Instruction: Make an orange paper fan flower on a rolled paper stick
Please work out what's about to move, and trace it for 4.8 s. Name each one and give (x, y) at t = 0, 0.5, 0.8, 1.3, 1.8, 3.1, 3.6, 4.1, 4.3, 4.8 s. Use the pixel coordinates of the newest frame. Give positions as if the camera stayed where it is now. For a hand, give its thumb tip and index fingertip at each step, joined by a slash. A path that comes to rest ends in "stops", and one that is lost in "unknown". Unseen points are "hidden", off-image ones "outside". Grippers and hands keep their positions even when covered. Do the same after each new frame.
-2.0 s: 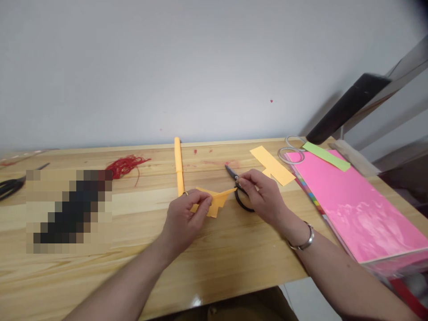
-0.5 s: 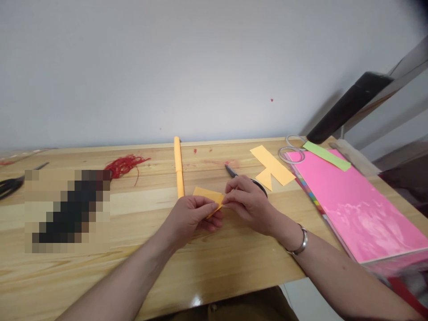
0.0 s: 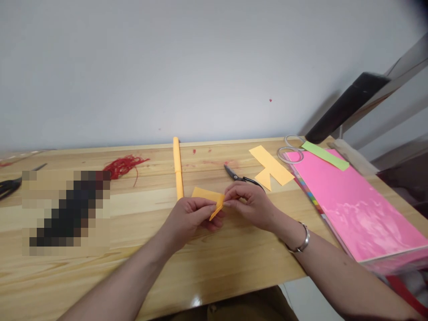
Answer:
small folded orange paper piece: (217, 209) (220, 202) (220, 199) (219, 198) (222, 199) stops
left hand: (219, 206)/(224, 210) (222, 208)/(224, 215) (219, 206)/(221, 213) (218, 201)/(218, 194) (219, 205)/(219, 203) (218, 204)/(217, 201) (217, 205)/(218, 203) stops
right hand: (226, 202)/(225, 205) (226, 202)/(226, 205) (227, 199)/(227, 200) (227, 196)/(230, 195) stops

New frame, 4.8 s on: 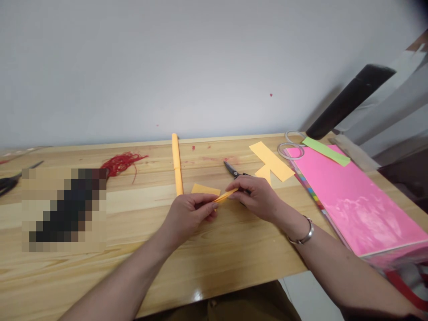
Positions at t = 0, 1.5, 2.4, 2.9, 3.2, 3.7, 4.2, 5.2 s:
left hand: (218, 204)/(220, 198) (218, 201)/(222, 199) (217, 198)/(221, 207) (217, 199)/(220, 207) (217, 200)/(221, 207) (217, 200)/(218, 213) (210, 191)/(217, 196) (214, 200)/(218, 200)
right hand: (231, 193)/(227, 192) (228, 196)/(222, 193) (227, 195)/(223, 198) (227, 195)/(223, 199) (224, 198)/(222, 199) (225, 196)/(224, 201) (230, 191)/(230, 196) (232, 189)/(232, 194)

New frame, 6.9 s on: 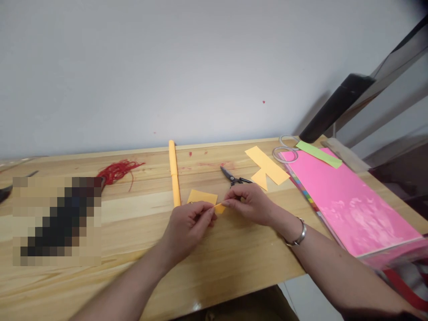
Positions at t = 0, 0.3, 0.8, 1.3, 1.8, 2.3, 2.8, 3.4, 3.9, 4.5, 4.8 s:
small folded orange paper piece: (220, 208) (220, 208) (220, 213) (222, 205) (222, 188) (215, 198) (216, 198) (216, 201) stops
left hand: (213, 211)/(218, 216) (211, 210)/(217, 215) (216, 214)/(221, 219) (211, 208)/(215, 213) (205, 195)/(209, 201) (209, 200)/(209, 194) (211, 200)/(208, 197) (217, 207)/(215, 205) (216, 207)/(213, 201) stops
right hand: (224, 203)/(226, 207) (226, 200)/(228, 204) (224, 206)/(227, 211) (229, 197)/(233, 202) (235, 185)/(237, 190) (229, 202)/(224, 202) (222, 203)/(225, 201) (225, 202)/(222, 204) (223, 203)/(219, 200) stops

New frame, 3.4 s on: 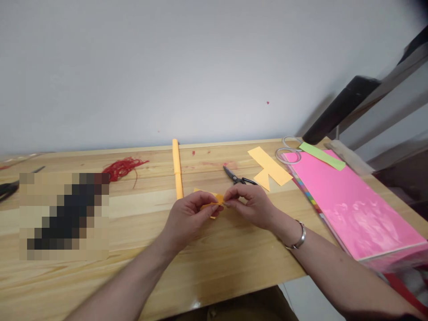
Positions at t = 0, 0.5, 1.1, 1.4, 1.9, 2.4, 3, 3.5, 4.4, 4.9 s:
left hand: (221, 205)/(218, 204) (219, 205)/(217, 199) (220, 205)/(217, 199) (220, 205)/(217, 197) (220, 204)/(217, 196) (220, 204)/(216, 194) (219, 203)/(214, 193) (213, 204)/(218, 199) (212, 205)/(216, 201) (213, 205)/(217, 204)

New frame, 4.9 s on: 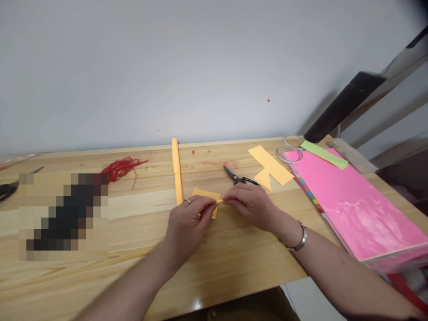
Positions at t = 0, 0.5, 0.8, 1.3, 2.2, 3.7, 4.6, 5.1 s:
right hand: (227, 198)/(223, 201) (227, 202)/(222, 205) (227, 203)/(222, 205) (228, 202)/(223, 205) (229, 199)/(225, 204) (220, 204)/(223, 206) stops

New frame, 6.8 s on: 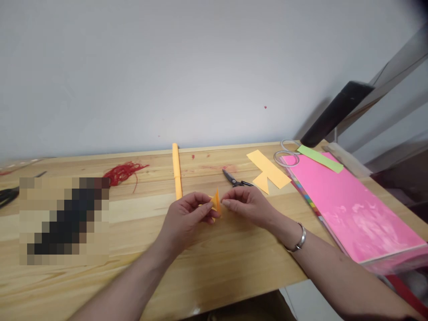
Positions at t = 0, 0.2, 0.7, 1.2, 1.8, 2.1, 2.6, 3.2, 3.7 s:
left hand: (214, 203)/(212, 203) (211, 207)/(215, 205) (210, 209)/(214, 196) (218, 206)/(218, 214) (216, 205)/(216, 212) (217, 203)/(217, 205) stops
right hand: (222, 202)/(223, 205) (225, 191)/(225, 207) (222, 205)/(227, 213) (217, 215)/(221, 215) (218, 210)/(223, 211) (218, 212)/(224, 211) (218, 214)/(221, 215) (218, 214)/(221, 210) (218, 215)/(223, 211)

